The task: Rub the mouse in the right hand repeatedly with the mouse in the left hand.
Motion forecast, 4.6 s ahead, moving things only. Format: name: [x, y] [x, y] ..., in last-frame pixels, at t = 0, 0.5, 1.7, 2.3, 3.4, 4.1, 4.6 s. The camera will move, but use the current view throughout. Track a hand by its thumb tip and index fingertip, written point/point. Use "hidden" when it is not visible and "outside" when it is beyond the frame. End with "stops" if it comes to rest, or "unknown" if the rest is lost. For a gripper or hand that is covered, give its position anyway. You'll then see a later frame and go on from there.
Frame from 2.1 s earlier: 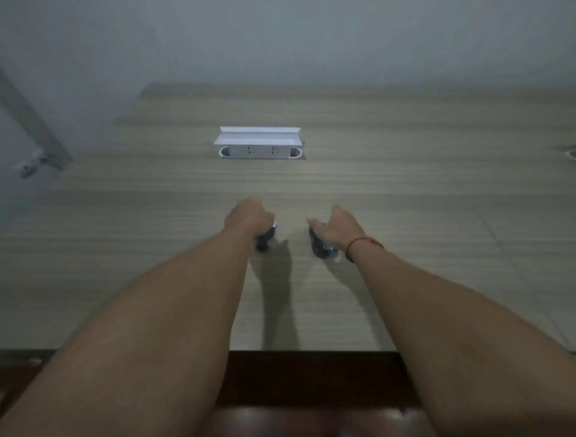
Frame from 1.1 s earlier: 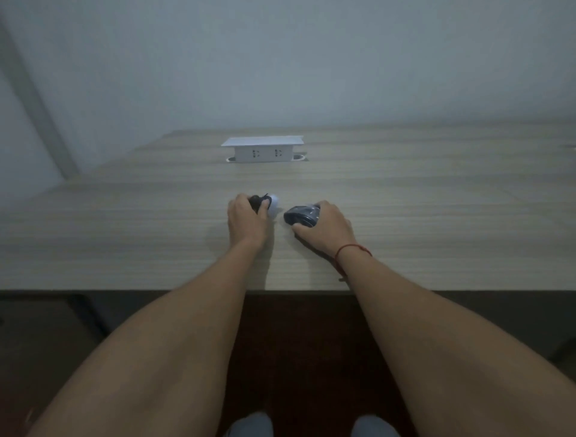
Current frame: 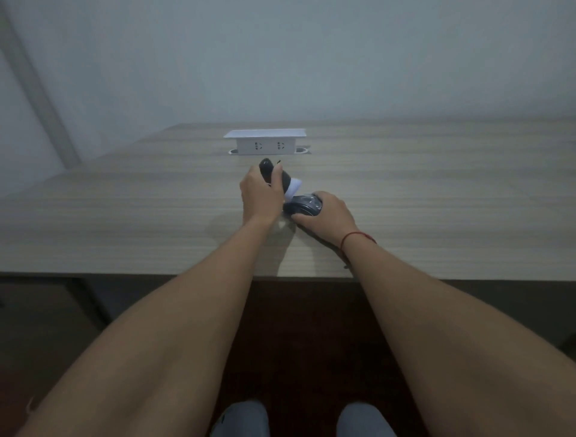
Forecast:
black-handled brush with white bristles: [280, 178] [280, 186] [287, 190] [282, 188] [287, 198] [285, 201] [294, 199]
dark gray computer mouse: [305, 205] [307, 206] [310, 204] [305, 207] [316, 201] stops
left hand: [278, 162]/[271, 175] [284, 175]/[271, 181] [288, 177]/[278, 184] [280, 172]/[269, 176] [287, 183]/[275, 190] [285, 188]/[276, 198] [295, 185]/[288, 197]
right hand: [289, 217]/[304, 204] [292, 216]/[307, 205] [296, 214]/[311, 205] [291, 220]/[308, 198] [300, 208]/[318, 204] [326, 186]/[323, 202] [315, 186]/[320, 202]

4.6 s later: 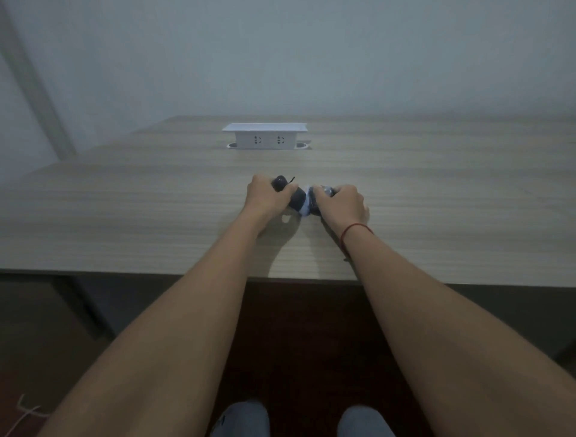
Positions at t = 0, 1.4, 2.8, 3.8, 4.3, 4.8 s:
black-handled brush with white bristles: [294, 196] [295, 192] [286, 181] [279, 194] [278, 183] [279, 189]
dark gray computer mouse: [320, 200] [321, 200] [312, 207] [311, 206] stops
left hand: [295, 182]/[288, 194] [290, 177]/[282, 189] [288, 167]/[278, 177] [279, 180]/[269, 187] [274, 168]/[264, 182] [278, 176]/[271, 187]
right hand: [316, 183]/[321, 200] [324, 183]/[325, 201] [324, 213]/[316, 194] [304, 199]/[318, 201] [304, 203]/[330, 186] [298, 210]/[315, 197]

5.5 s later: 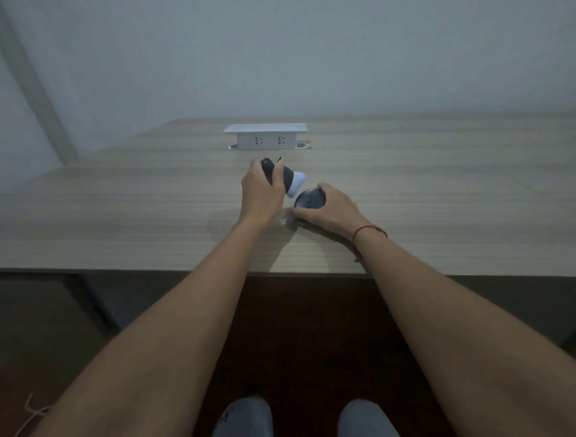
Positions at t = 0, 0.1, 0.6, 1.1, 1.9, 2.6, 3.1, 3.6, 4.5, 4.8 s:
black-handled brush with white bristles: [284, 178] [287, 179] [293, 173] [302, 177] [300, 185] [287, 181] [282, 179] [298, 183] [299, 179] [282, 191]
left hand: [277, 161]/[269, 170] [280, 162]/[273, 170] [290, 152]/[278, 160] [299, 158]/[286, 164] [299, 167]/[284, 171] [284, 164]/[273, 170] [278, 166]/[268, 173] [294, 166]/[283, 174] [301, 164]/[290, 171] [280, 173]/[268, 182]
right hand: [288, 211]/[313, 197] [288, 212]/[310, 203] [291, 213]/[312, 199] [291, 214]/[308, 198] [287, 213]/[311, 204] [307, 216]/[313, 195] [298, 216]/[312, 190] [299, 216]/[309, 193] [300, 216]/[314, 189] [312, 192]/[324, 192]

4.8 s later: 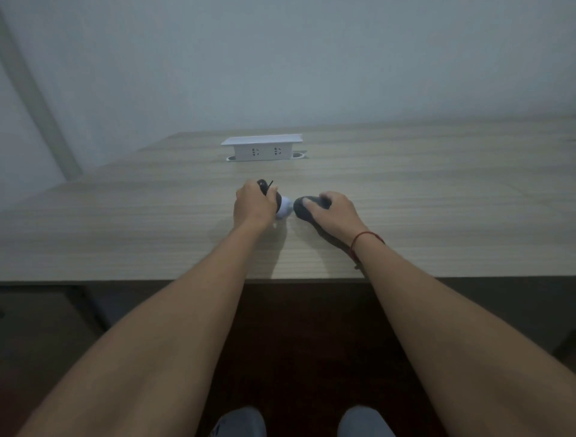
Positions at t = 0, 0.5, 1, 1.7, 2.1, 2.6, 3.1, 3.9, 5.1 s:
black-handled brush with white bristles: [276, 200] [291, 211] [290, 207] [283, 199] [289, 206] [266, 208] [273, 208] [278, 202] [295, 186]
left hand: [274, 183]/[262, 192] [292, 198]/[284, 211] [293, 193]/[286, 206] [280, 188]/[270, 193] [286, 197]/[281, 204] [267, 196]/[255, 200] [274, 193]/[261, 197] [279, 187]/[269, 198] [299, 171]/[287, 180]
right hand: [305, 201]/[317, 200] [311, 196]/[315, 208] [310, 196]/[313, 207] [310, 198]/[312, 206] [311, 198]/[313, 208] [288, 224]/[304, 203] [307, 222]/[308, 196] [307, 202]/[319, 197] [291, 219]/[309, 194]

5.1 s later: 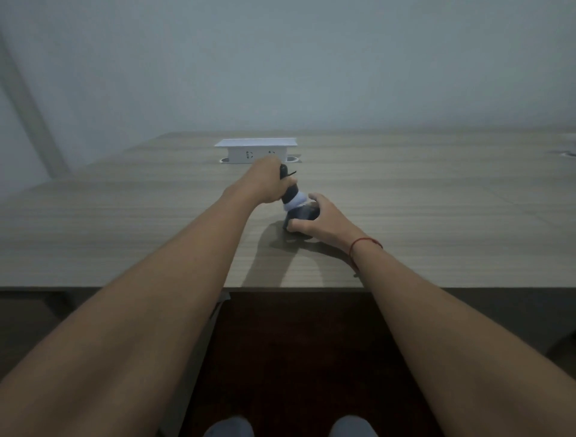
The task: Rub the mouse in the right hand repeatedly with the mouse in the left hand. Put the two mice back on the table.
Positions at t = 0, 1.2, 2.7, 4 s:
black-handled brush with white bristles: [290, 191] [287, 194] [268, 213] [276, 200]
dark gray computer mouse: [302, 219] [300, 218] [303, 217] [318, 199]
left hand: [295, 176]/[282, 185] [286, 183]/[280, 190] [267, 204]/[252, 215] [290, 205]/[250, 182]
right hand: [286, 225]/[303, 199] [281, 224]/[324, 184] [293, 221]/[302, 200] [304, 196]/[332, 187]

